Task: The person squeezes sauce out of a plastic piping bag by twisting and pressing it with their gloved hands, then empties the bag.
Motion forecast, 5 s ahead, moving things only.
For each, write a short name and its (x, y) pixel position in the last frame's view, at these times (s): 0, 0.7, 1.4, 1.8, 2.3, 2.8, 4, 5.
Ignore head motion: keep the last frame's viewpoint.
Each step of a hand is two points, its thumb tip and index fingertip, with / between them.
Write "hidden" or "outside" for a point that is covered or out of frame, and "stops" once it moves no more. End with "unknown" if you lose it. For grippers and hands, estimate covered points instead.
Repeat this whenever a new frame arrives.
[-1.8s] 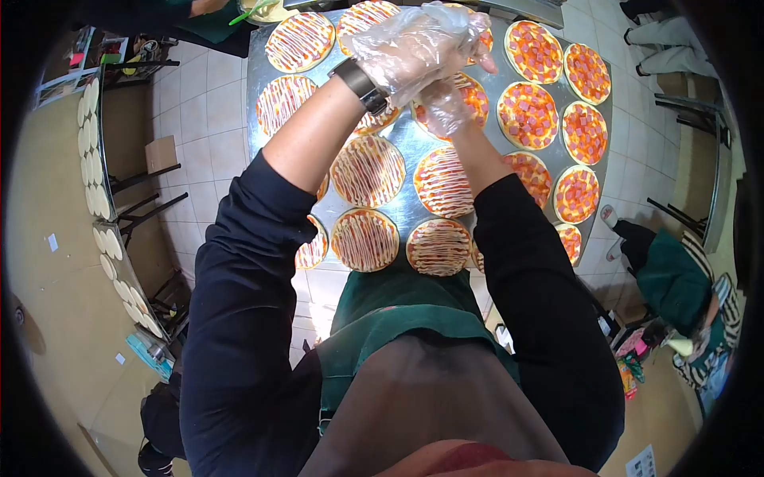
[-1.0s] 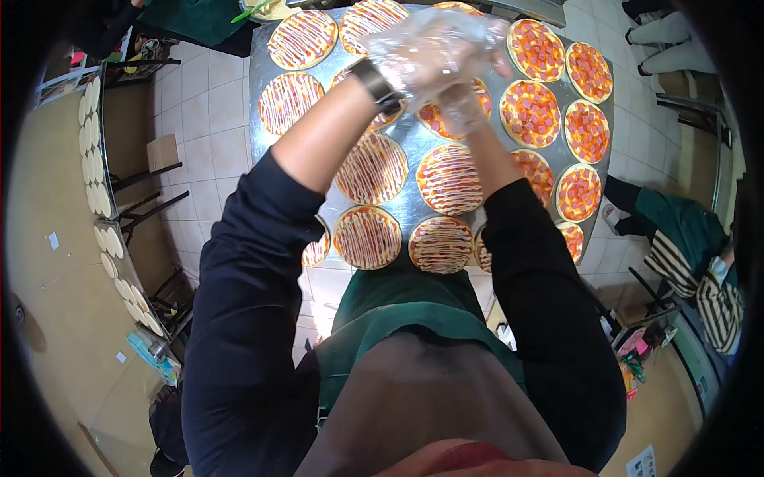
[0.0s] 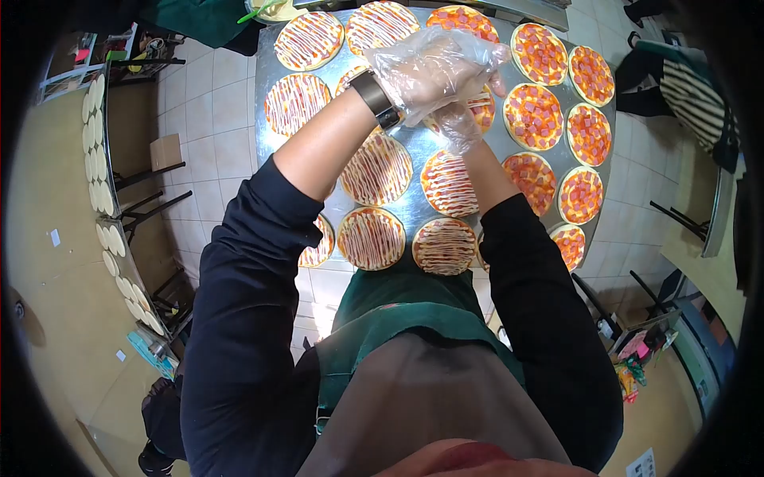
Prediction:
left hand: (504, 73)/(499, 70) (541, 91)/(530, 85) (525, 110)/(534, 96) (530, 109)/(535, 95) (545, 105)/(528, 100) (549, 102)/(534, 96) outside outside
right hand: (444, 89)/(435, 74) (492, 82)/(487, 65) (461, 98)/(460, 79) (456, 108)/(455, 88) (468, 103)/(480, 83) (492, 99)/(484, 70) (466, 2)/outside outside

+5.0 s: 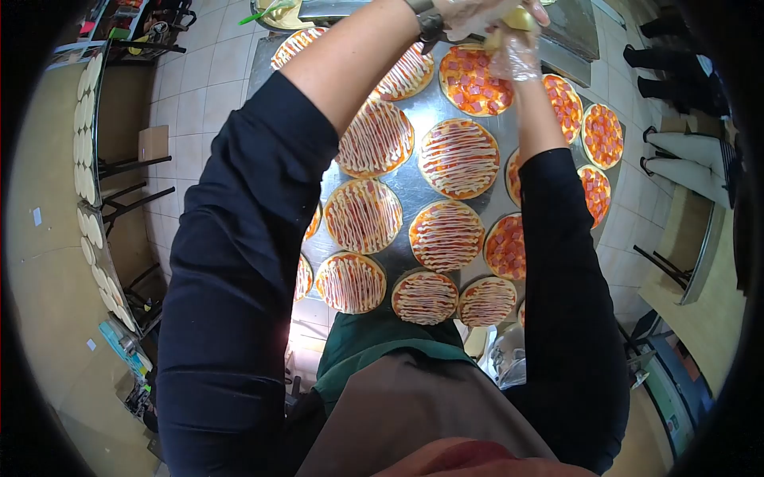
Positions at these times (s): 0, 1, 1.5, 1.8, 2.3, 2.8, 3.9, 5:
clear plastic piping bag of pale yellow sauce: (513, 24) (507, 47) (500, 36) (525, 65) (526, 71) hidden hidden (486, 151)
left hand: outside (552, 21)/(545, 12) outside/(560, 21) (574, 36)/(568, 24) (613, 43)/(580, 45) (605, 58)/(562, 48) (593, 42)/(551, 77) (574, 10)/(565, 82)
right hand: (493, 9)/outside (504, 15)/(505, 1) (482, 22)/(486, 6) (527, 30)/(529, 15) (534, 42)/(537, 24) (518, 47)/(519, 28) (463, 53)/(479, 36) (477, 170)/(481, 90)

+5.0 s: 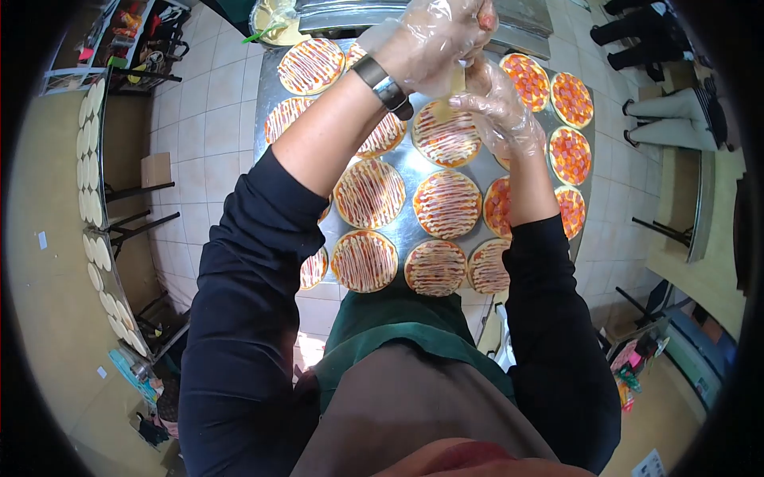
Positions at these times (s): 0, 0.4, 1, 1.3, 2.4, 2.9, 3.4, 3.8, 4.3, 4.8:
clear plastic piping bag of pale yellow sauce: (455, 79) (470, 210) (557, 220) (568, 174) (571, 183) (554, 184) (539, 186) (540, 194) (537, 203) (545, 211)
left hand: outside/(486, 19) (546, 45)/(557, 121) (620, 198)/(618, 187) (577, 163)/(592, 147) (619, 136)/(612, 163) (619, 154)/(610, 167) (599, 179)/(602, 170) (618, 161)/(606, 180) (611, 191)/(600, 185) (606, 207)/(614, 191)
right hand: (453, 99)/(448, 52) (464, 177)/(471, 159) (549, 196)/(548, 190) (551, 163)/(547, 165) (543, 168)/(549, 156) (524, 167)/(530, 163) (519, 172)/(523, 165) (522, 178)/(524, 168) (518, 189)/(526, 189) (524, 195)/(533, 189)

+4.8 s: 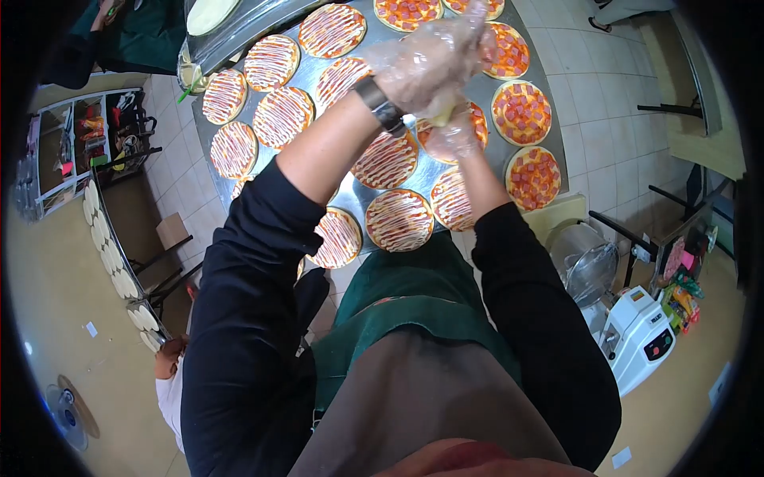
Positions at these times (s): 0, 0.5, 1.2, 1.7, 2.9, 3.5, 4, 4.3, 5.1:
clear plastic piping bag of pale yellow sauce: (443, 111) (466, 115) (470, 128) hidden hidden hidden (489, 131) (472, 110) (544, 158)
left hand: (489, 62)/(492, 39) (511, 57)/(511, 63) (548, 45)/(538, 96) (550, 51)/(530, 98) (572, 68)/(559, 122) (573, 72)/(561, 124) (538, 25)/(540, 70) (482, 27)/(495, 60) (612, 82)/(605, 117)
right hand: (434, 108)/(439, 97) (446, 109)/(450, 103) (458, 116)/(456, 99) (443, 125)/(447, 106) (480, 121)/(485, 113) (462, 130)/(471, 123) (461, 132)/(473, 116) (459, 123)/(462, 95) (520, 145)/(513, 139)

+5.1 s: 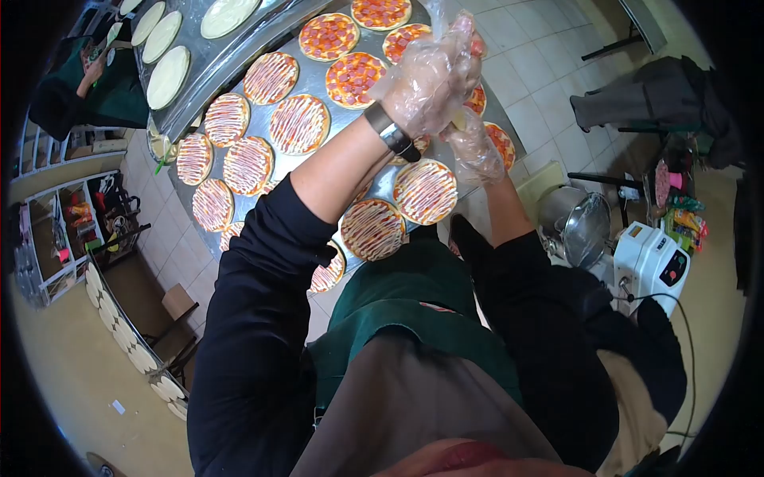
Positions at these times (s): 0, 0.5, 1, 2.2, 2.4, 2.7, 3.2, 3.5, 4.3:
clear plastic piping bag of pale yellow sauce: (454, 117) (517, 100) (516, 100) hidden hidden hidden hidden hidden hidden
left hand: (466, 21)/(478, 53) (554, 59)/(544, 81) (549, 66)/(539, 82) (567, 101)/(556, 101) (580, 98)/(560, 109) (579, 105)/(557, 111) (583, 118)/(568, 123) (578, 118)/(556, 126) (569, 145)/(581, 139)
right hand: (438, 117)/(433, 116) (495, 95)/(492, 97) (490, 97)/(490, 101) (481, 122)/(485, 108) (494, 121)/(497, 105) (481, 135)/(483, 120) (499, 125)/(509, 106) (482, 134)/(493, 117) (489, 139)/(498, 123)

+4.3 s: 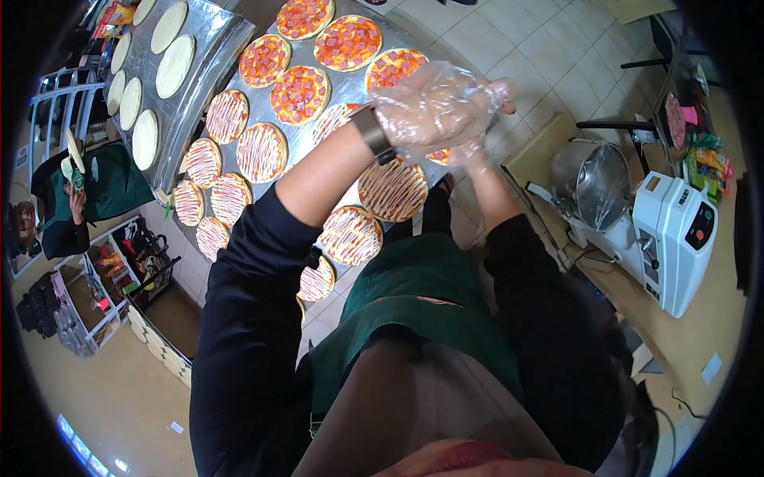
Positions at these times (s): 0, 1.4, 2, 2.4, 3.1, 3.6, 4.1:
clear plastic piping bag of pale yellow sauce: hidden hidden hidden (477, 122) (516, 139) (382, 81) (322, 92)
left hand: (492, 113)/(515, 98) (499, 131)/(521, 103) (498, 134)/(524, 117) (455, 71)/(469, 86) (518, 111)/(524, 105) (330, 51)/(355, 28) (221, 126)/(231, 91)
right hand: (438, 119)/(448, 97) (447, 123)/(456, 108) (465, 117)/(474, 105) (464, 133)/(467, 122) (533, 163)/(505, 126) (423, 85)/(383, 73) (360, 80)/(357, 95)

